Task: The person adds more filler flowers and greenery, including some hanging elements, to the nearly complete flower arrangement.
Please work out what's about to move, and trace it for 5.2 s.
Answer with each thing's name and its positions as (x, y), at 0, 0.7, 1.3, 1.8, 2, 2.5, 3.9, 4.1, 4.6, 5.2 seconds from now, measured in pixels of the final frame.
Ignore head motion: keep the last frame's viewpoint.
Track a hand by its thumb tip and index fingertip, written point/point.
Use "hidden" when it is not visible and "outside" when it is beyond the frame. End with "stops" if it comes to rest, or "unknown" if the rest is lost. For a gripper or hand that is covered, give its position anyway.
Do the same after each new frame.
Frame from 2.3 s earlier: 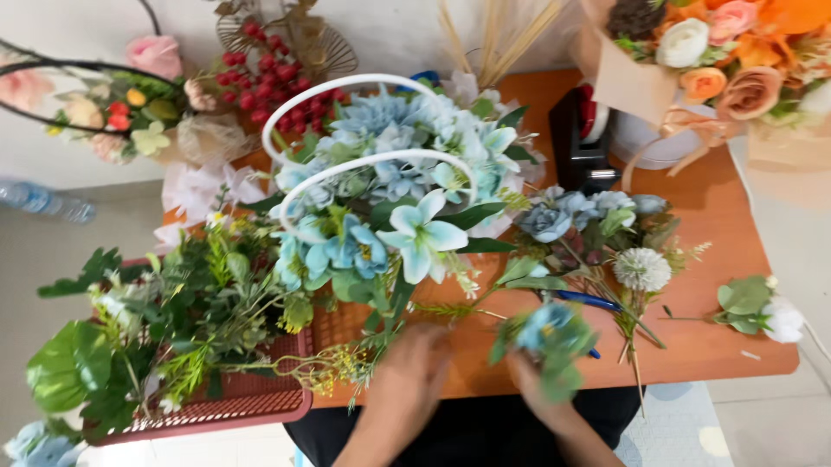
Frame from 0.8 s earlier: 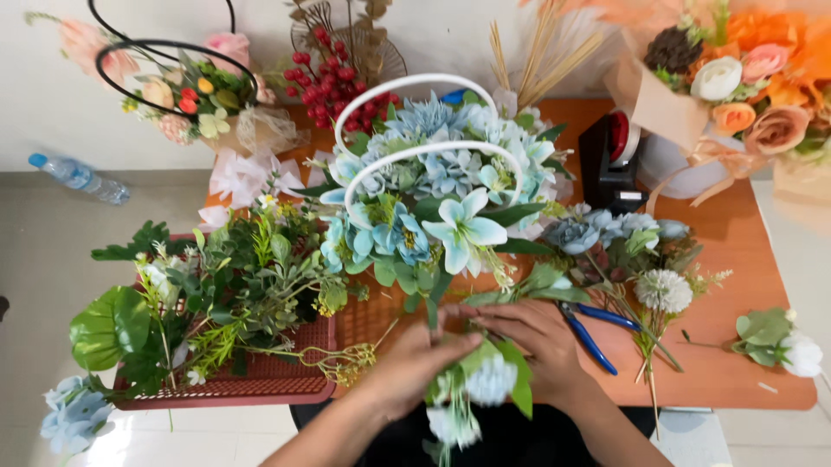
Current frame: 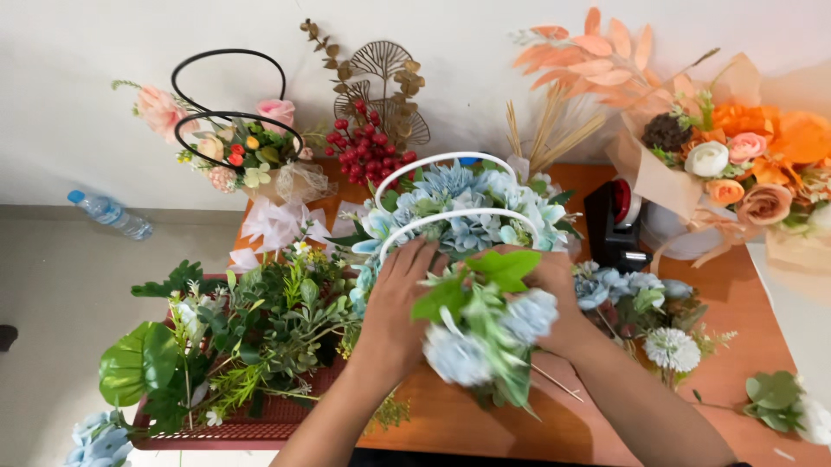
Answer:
pale blue flower sprig with green leaves: (487, 324) (450, 266) (439, 267) (645, 384) (473, 409) (457, 340) (441, 345) stops
bunch of gray-green leafy stems: (288, 311) (288, 311) (288, 311) (288, 311) (288, 311) (299, 306) (302, 287) (296, 287) (288, 299) (238, 277)
left hand: (437, 283)/(443, 262) (418, 300)/(423, 287) (423, 296)/(410, 274) (277, 339)/(276, 318) (298, 357)/(286, 330) (295, 340)/(293, 328) (299, 320)/(303, 324) (289, 324)/(283, 300) (282, 374)/(269, 328) (238, 345)/(239, 315)
right hand: (535, 275)/(530, 257) (460, 264)/(485, 278) (442, 268)/(441, 264) (580, 381)/(558, 383) (500, 431)/(487, 401) (495, 364)/(500, 360) (482, 380)/(484, 372) (486, 381)/(485, 372) (484, 383)/(485, 376) (479, 381)/(483, 377)

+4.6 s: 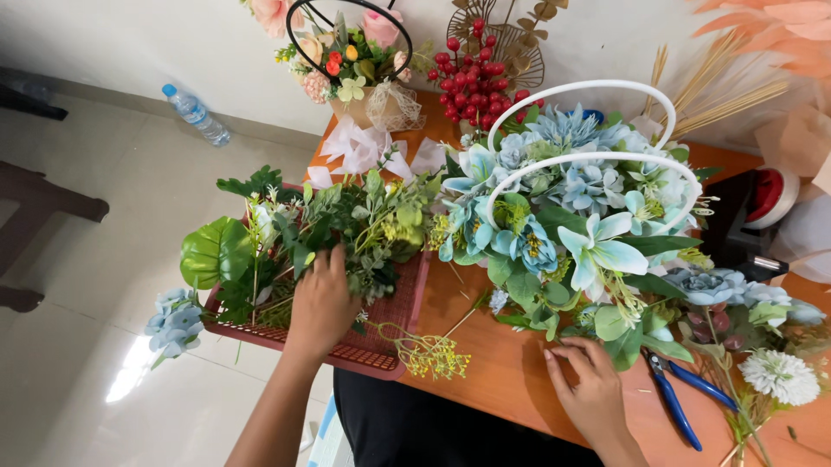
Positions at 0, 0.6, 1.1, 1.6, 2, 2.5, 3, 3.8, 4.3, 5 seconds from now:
bunch of gray-green leafy stems: (364, 223) (323, 189) (311, 191) (321, 198) (340, 197) (371, 218) (373, 210) stops
yellow filler flower sprig: hidden (326, 277) (326, 277) (326, 277) (342, 283) (513, 342) (640, 361) (664, 380) (652, 354) (746, 319)
dark green leaf sprig: (377, 275) (377, 275) (377, 275) (377, 275) (388, 247) (576, 300) (742, 313) (655, 321) (732, 339) (594, 331)
left hand: (345, 296)/(341, 247) (313, 255)/(316, 228) (297, 250)/(291, 218) (306, 255)/(300, 227) (302, 255)/(309, 230) (365, 277)/(335, 245) (360, 314)/(379, 259) (611, 397)/(593, 414) (586, 380)/(600, 386) (620, 277)/(642, 266)
right hand: (549, 356)/(551, 350) (546, 353)/(549, 350) (475, 347)/(467, 325) (346, 294)/(339, 284) (363, 288)/(363, 288) (550, 359)/(524, 361) (697, 387)/(658, 362) (606, 390)/(603, 401) (701, 406)/(695, 404) (684, 340)/(687, 334)

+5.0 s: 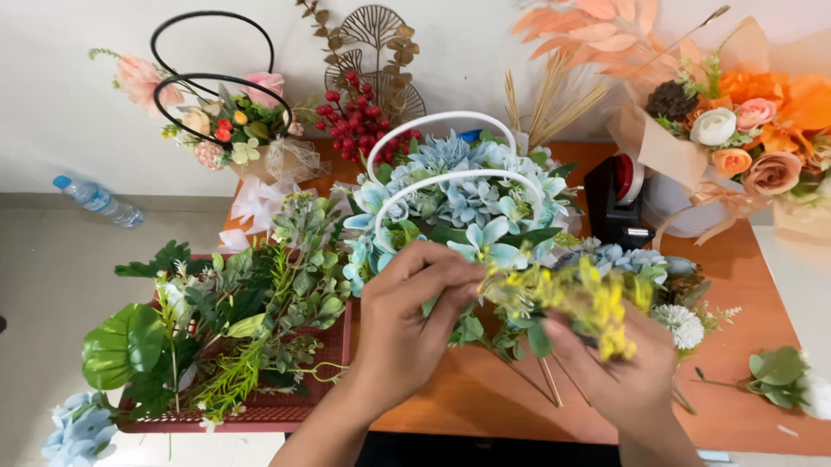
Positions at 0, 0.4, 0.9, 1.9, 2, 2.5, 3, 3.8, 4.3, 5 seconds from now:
yellow filler flower sprig: (569, 296) (510, 275) (472, 241) (404, 209) (404, 211) (406, 213) (405, 213) (407, 222) (407, 229) (408, 210)
left hand: (475, 283)/(486, 270) (451, 247)/(451, 226) (400, 233)/(393, 207) (384, 206)/(376, 170) (389, 201)/(381, 156) (380, 192)/(389, 183) (375, 186)/(384, 183) (386, 186)/(387, 180) (390, 192)/(392, 185) (343, 225)/(347, 196)
right hand: (552, 323)/(555, 317) (452, 253)/(447, 232) (426, 231)/(426, 232) (445, 241)/(452, 238) (445, 237)/(452, 239) (442, 241)/(439, 235) (438, 243)/(439, 236) (440, 223)/(438, 234) (438, 221)/(447, 243) (524, 275)/(521, 248)

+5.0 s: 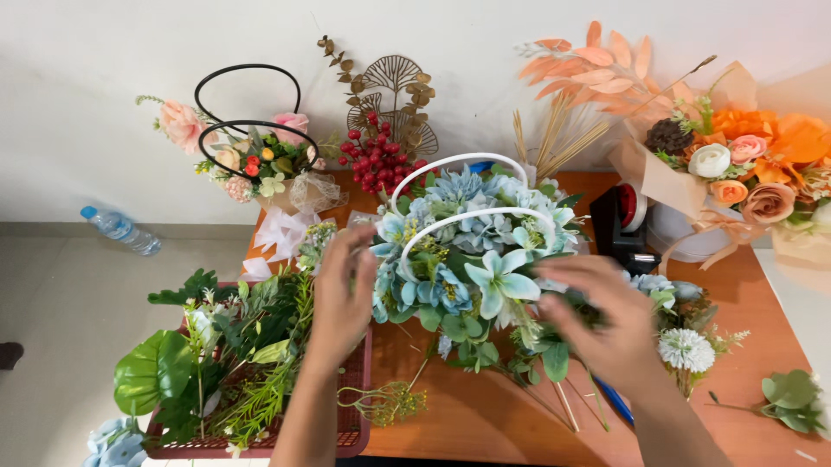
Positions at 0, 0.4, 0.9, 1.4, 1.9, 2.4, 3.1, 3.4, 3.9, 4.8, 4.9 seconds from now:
white pompom flower stem: (686, 349) (686, 349) (686, 349) (686, 349) (686, 349) (688, 341) (821, 326) (744, 321) (746, 320) (731, 323) (733, 323)
left hand: (371, 255)/(374, 228) (407, 264)/(407, 255) (404, 307)/(390, 290) (511, 397)/(517, 362) (496, 393)/(488, 386) (479, 377)/(476, 367) (481, 376)/(480, 367) (480, 375)/(478, 368) stops
right hand: (542, 300)/(539, 275) (551, 253)/(562, 227) (594, 302)/(585, 298) (648, 378)/(650, 372) (680, 387)/(693, 390) (688, 380)/(688, 390) (783, 362)/(779, 362) (725, 351)/(741, 350) (694, 347)/(681, 343) (720, 347)/(725, 351) (720, 346)/(725, 350)

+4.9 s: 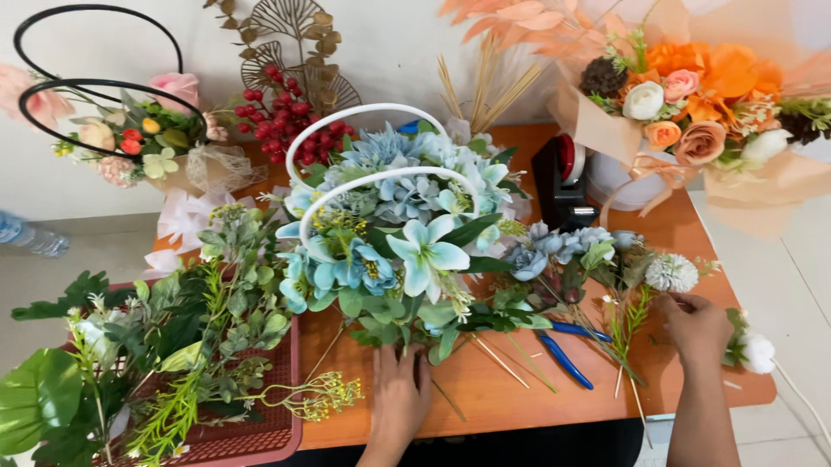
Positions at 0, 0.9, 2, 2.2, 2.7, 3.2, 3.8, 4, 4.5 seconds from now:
white pompom flower stem: (671, 272) (756, 237) (396, 213) (399, 219) (393, 220) (401, 218) (387, 210) (386, 205) (384, 212)
left hand: (422, 358)/(422, 351) (229, 311)/(228, 275) (373, 230)/(396, 213) (365, 221)/(402, 208) (406, 209)/(420, 187) (416, 203)/(417, 198) (386, 187)/(392, 178) (384, 182)/(389, 174) (381, 189)/(391, 182)
right hand: (660, 295)/(665, 298) (726, 264)/(701, 243) (413, 237)/(419, 230) (418, 237)/(429, 241) (419, 250)/(434, 255) (485, 325)/(479, 295) (439, 230)/(434, 239) (433, 239)/(420, 249) (431, 242)/(438, 248)

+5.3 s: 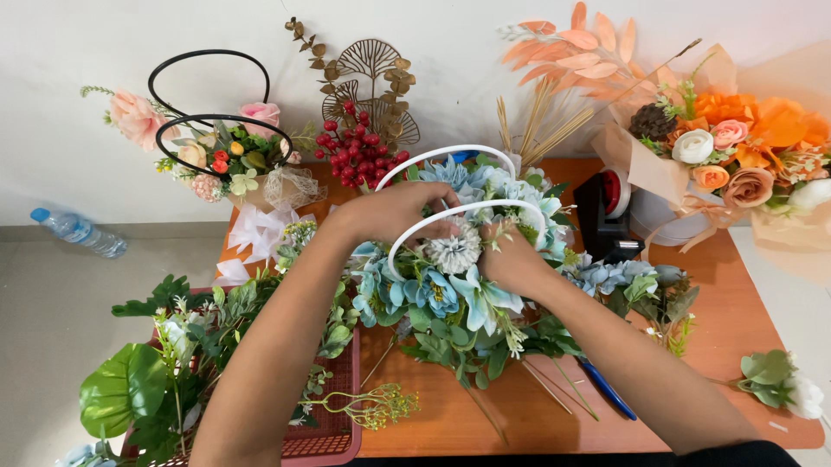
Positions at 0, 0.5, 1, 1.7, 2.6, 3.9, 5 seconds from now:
left hand: (460, 231)/(457, 217) (456, 234)/(453, 216) (458, 236)/(454, 219) (457, 233)/(456, 217) (456, 234)/(456, 217) (428, 198)/(449, 194) (513, 332)/(500, 284)
right hand: (488, 257)/(492, 256) (478, 255)/(489, 259) (473, 261)/(484, 266) (473, 265)/(484, 271) (474, 276)/(487, 281) (519, 311)/(521, 274) (516, 278)/(510, 258)

